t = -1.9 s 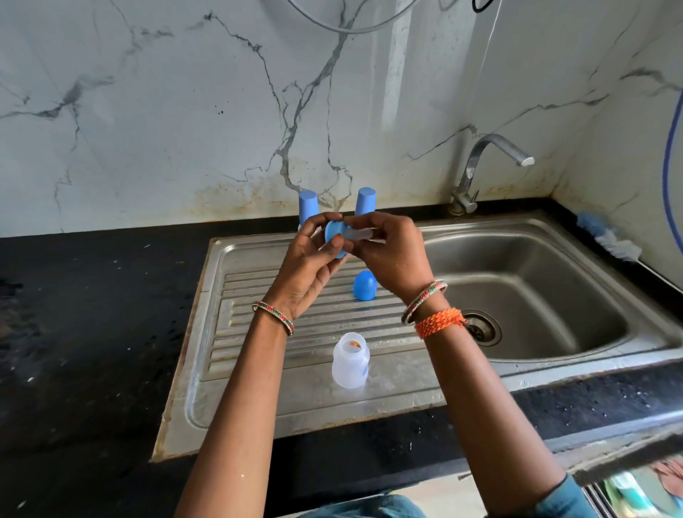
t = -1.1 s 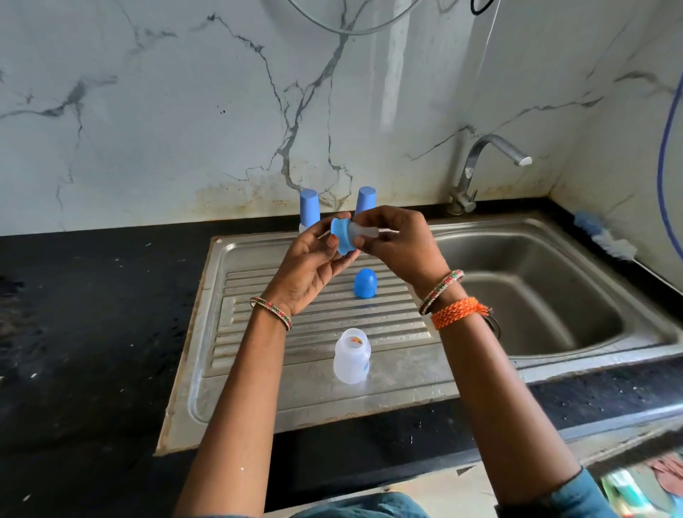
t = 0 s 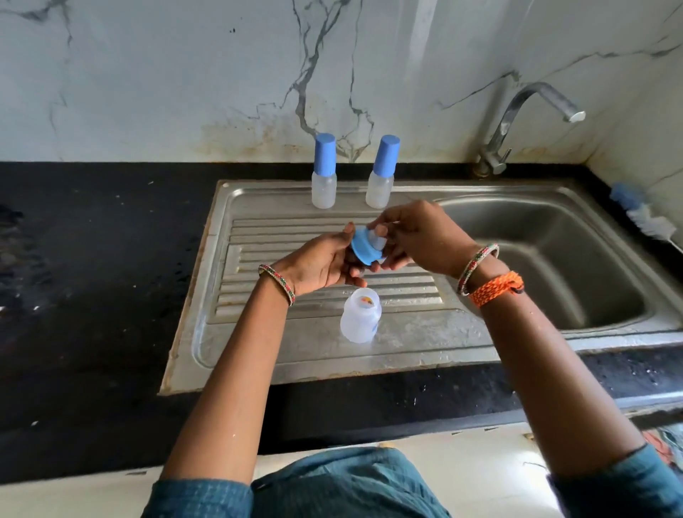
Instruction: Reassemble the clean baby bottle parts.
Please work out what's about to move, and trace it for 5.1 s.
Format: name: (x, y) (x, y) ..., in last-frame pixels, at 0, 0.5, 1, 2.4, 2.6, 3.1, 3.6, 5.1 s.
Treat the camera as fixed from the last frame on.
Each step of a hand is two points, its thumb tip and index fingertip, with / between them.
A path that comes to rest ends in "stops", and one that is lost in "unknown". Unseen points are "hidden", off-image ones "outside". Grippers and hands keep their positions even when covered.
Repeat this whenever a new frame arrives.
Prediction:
blue collar ring with clear nipple: (368, 244) (383, 270) (367, 297) (366, 298) (366, 298) (422, 217) (393, 231) (468, 169)
clear printed baby bottle: (361, 317) (361, 317) (362, 327) (361, 324) (363, 323) (389, 267) (385, 270) (451, 194)
left hand: (354, 223)/(380, 247) (362, 262)/(364, 244) (378, 331)/(375, 289) (379, 329)/(369, 292) (385, 325)/(369, 291) (389, 219)/(412, 230) (370, 240)/(346, 224) (469, 182)/(452, 182)
right hand: (379, 228)/(373, 232) (386, 285)/(365, 258) (369, 308)/(348, 288) (370, 312)/(357, 282) (365, 312)/(368, 285) (421, 219)/(376, 204) (384, 218)/(382, 219) (509, 258)/(507, 261)

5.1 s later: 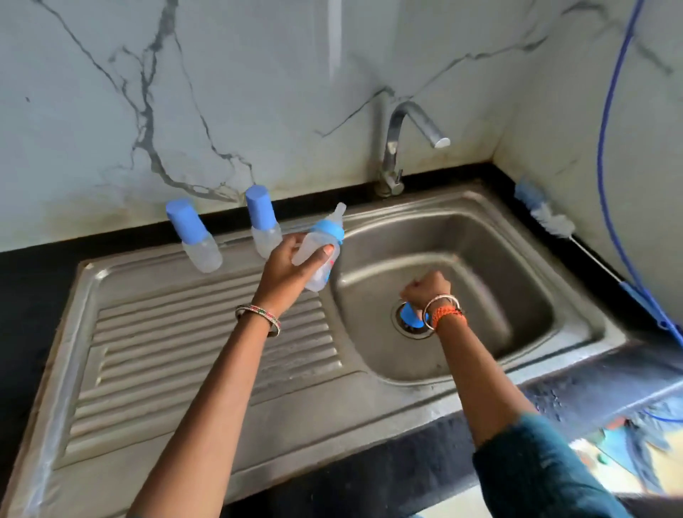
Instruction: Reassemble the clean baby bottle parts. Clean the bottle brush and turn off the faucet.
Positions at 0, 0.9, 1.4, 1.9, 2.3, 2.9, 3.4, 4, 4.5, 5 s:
blue collar ring with clear nipple: (331, 226) (368, 207) (388, 283) hidden hidden hidden hidden hidden hidden hidden
clear printed baby bottle: (316, 258) (353, 245) (350, 311) (311, 304) (264, 316) (184, 296) (145, 273) (137, 269) stops
blue dome bottle cap: (412, 315) (445, 161) (436, 242) (352, 253) (295, 262) (171, 246) (122, 241) stops
left hand: (330, 244)/(321, 240) (366, 223)/(363, 227) (366, 290)/(377, 301) (319, 286)/(339, 294) (254, 316)/(280, 296) (109, 288)/(138, 281) (87, 295)/(95, 285) (90, 285)/(100, 280) (341, 236)/(349, 236) (404, 170)/(395, 178)
right hand: (414, 294)/(414, 295) (466, 150)/(433, 158) (439, 227)/(456, 222) (354, 233)/(345, 222) (283, 244)/(282, 231) (160, 277)/(164, 221) (106, 261)/(123, 223) (88, 255)/(109, 204) (371, 227)/(367, 229) (415, 181)/(410, 181)

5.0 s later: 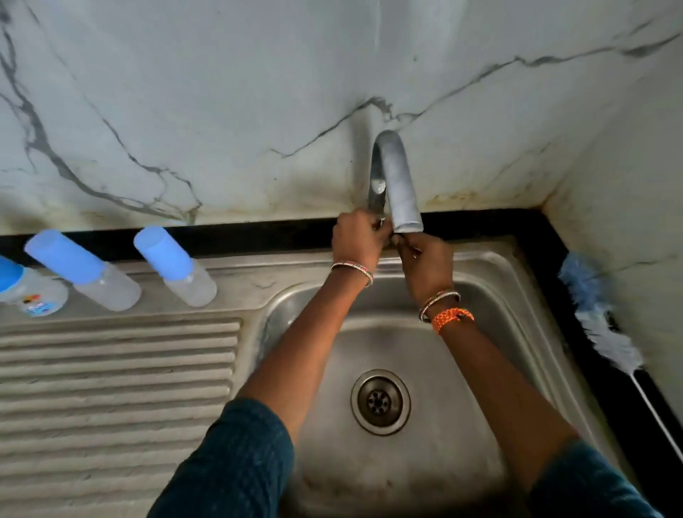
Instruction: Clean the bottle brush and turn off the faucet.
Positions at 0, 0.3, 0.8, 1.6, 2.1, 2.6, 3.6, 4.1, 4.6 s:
blue and white bottle brush: (615, 347) (615, 347) (615, 347) (626, 351) (403, 333) (367, 294) (380, 294) (392, 317) (403, 314)
left hand: (387, 221)/(374, 229) (378, 222)/(369, 239) (374, 224)/(365, 243) (506, 354)/(525, 380) (399, 325)/(404, 317) (373, 293)/(370, 296) (368, 288)/(372, 286) (383, 299)/(390, 298) (372, 289)/(379, 289)
right hand: (401, 239)/(397, 235) (393, 242)/(386, 242) (387, 241)/(383, 242) (628, 388)/(650, 376) (412, 326)/(416, 353) (381, 291)/(380, 288) (382, 293)/(381, 281) (379, 295)/(376, 292) (391, 296)/(390, 288)

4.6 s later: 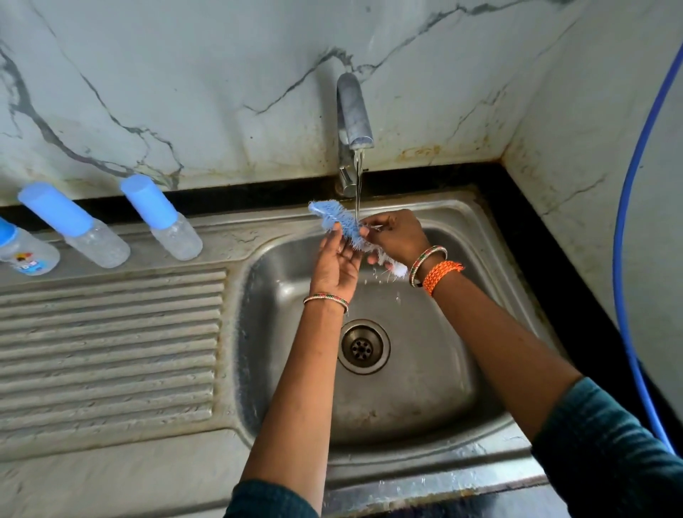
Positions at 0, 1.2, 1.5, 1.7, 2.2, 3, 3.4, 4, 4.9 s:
blue and white bottle brush: (375, 251) (394, 250) (415, 242) (421, 246) (423, 247) (393, 238) (401, 234) (374, 224) (388, 232)
left hand: (344, 227)/(350, 226) (340, 227)/(353, 230) (356, 242)/(363, 235) (361, 237)/(369, 234) (366, 245)/(368, 241) (348, 231)/(357, 232) (367, 235)/(366, 225) (348, 222)/(361, 224) (374, 236)/(371, 231)
right hand: (361, 232)/(361, 227) (392, 245)/(384, 233) (439, 267)/(400, 237) (450, 276)/(410, 245) (446, 269)/(406, 242) (395, 260)/(371, 246) (420, 263)/(381, 243) (377, 257)/(356, 234) (412, 239)/(404, 209)

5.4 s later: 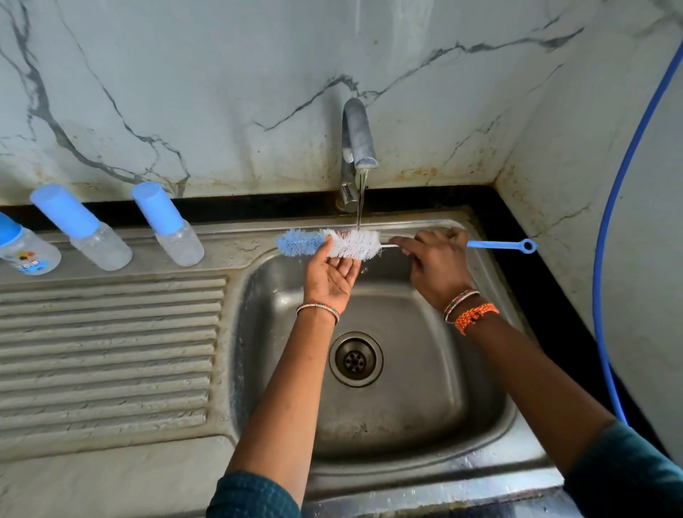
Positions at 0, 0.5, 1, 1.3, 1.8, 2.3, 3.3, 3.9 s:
blue and white bottle brush: (357, 245) (345, 244) (355, 241) (347, 245) (342, 253) (349, 251) (399, 259) (391, 278)
left hand: (339, 238)/(344, 245) (347, 248)/(342, 245) (359, 247)/(354, 244) (354, 256)/(345, 250) (352, 260)/(347, 254) (367, 258)/(360, 248) (359, 241)/(353, 226) (344, 220)/(351, 229)
right hand: (419, 257)/(398, 241) (407, 256)/(383, 241) (419, 251)/(395, 238) (372, 239)/(375, 252) (354, 242)/(353, 238) (360, 242)/(350, 239) (412, 255)/(404, 249) (372, 210)/(370, 207)

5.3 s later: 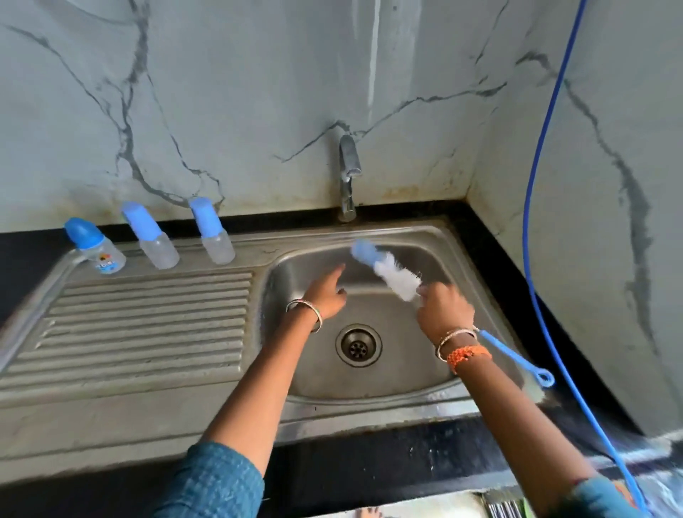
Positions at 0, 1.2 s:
blue and white bottle brush: (401, 281) (334, 230)
left hand: (345, 292)/(343, 264) (312, 237)/(313, 218)
right hand: (426, 306)/(420, 298) (390, 227)/(384, 227)

